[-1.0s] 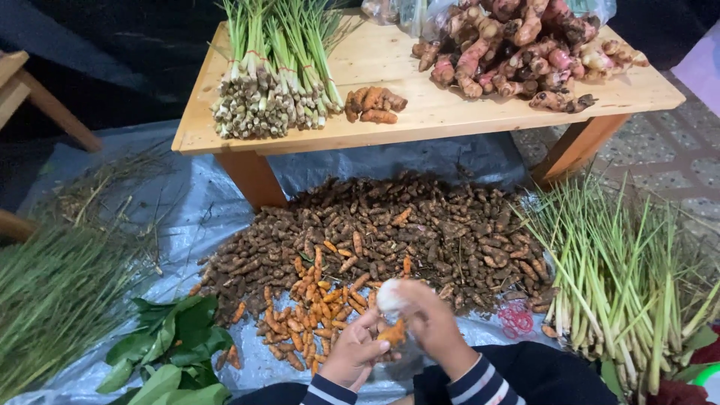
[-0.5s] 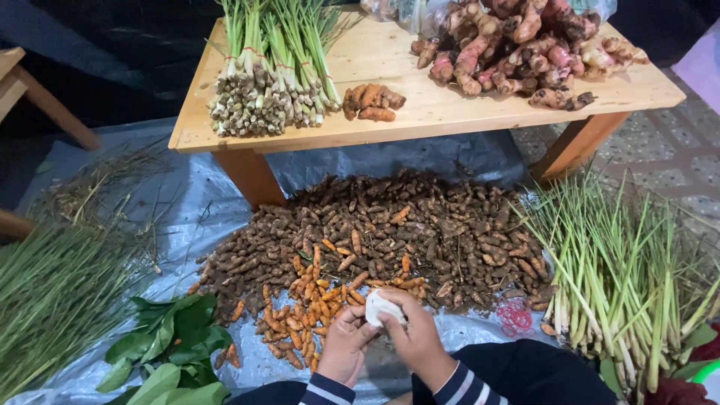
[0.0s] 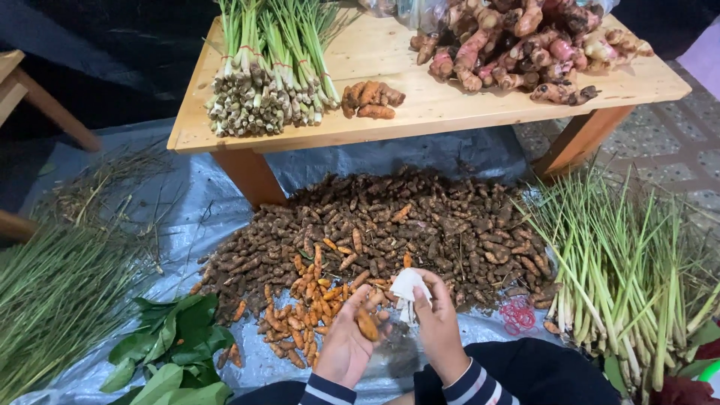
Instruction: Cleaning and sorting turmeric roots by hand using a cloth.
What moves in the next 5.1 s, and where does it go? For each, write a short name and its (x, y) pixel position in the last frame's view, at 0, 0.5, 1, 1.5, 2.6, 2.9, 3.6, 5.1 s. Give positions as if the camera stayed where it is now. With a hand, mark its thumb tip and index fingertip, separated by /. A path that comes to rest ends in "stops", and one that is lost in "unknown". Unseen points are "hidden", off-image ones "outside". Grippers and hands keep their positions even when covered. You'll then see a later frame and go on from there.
white cloth: (408, 289) (393, 299) (384, 320) (374, 309) (383, 313) (402, 293) (377, 307) (451, 263)
stubby orange turmeric root: (367, 324) (370, 336) (355, 319) hidden hidden (369, 301) hidden (410, 104)
left hand: (346, 302)/(367, 285) (350, 312)/(373, 288) (358, 304)/(353, 275) (365, 312)/(365, 295) (371, 316)/(368, 300) (365, 311)/(369, 298) (372, 319)/(375, 308) (413, 104)/(410, 97)
right hand: (416, 290)/(411, 272) (398, 305)/(390, 285) (396, 320)/(385, 301) (385, 324)/(372, 292) (386, 319)/(378, 294) (401, 301)/(399, 274) (391, 313)/(382, 288) (453, 262)/(452, 252)

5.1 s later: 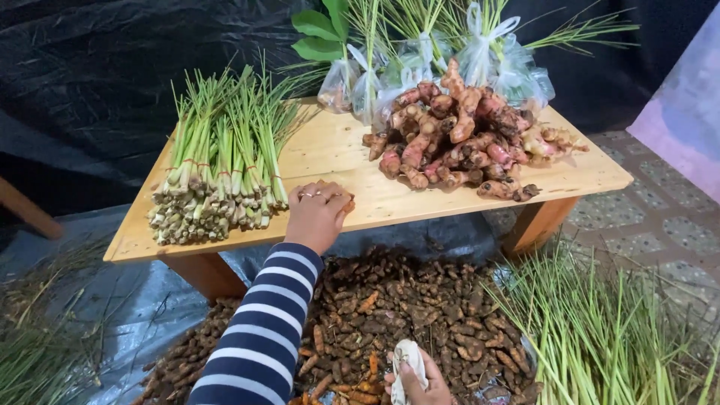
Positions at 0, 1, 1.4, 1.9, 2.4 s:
white cloth: (406, 366) (371, 380) (364, 382) stops
stubby orange turmeric root: (347, 206) (331, 198) stops
left hand: (348, 207)/(346, 199) outside (244, 386)/(239, 381) (247, 387)/(241, 395) (234, 385)/(231, 386)
right hand: (407, 366)/(409, 350) (368, 377)/(372, 359) (360, 379)/(366, 361) stops

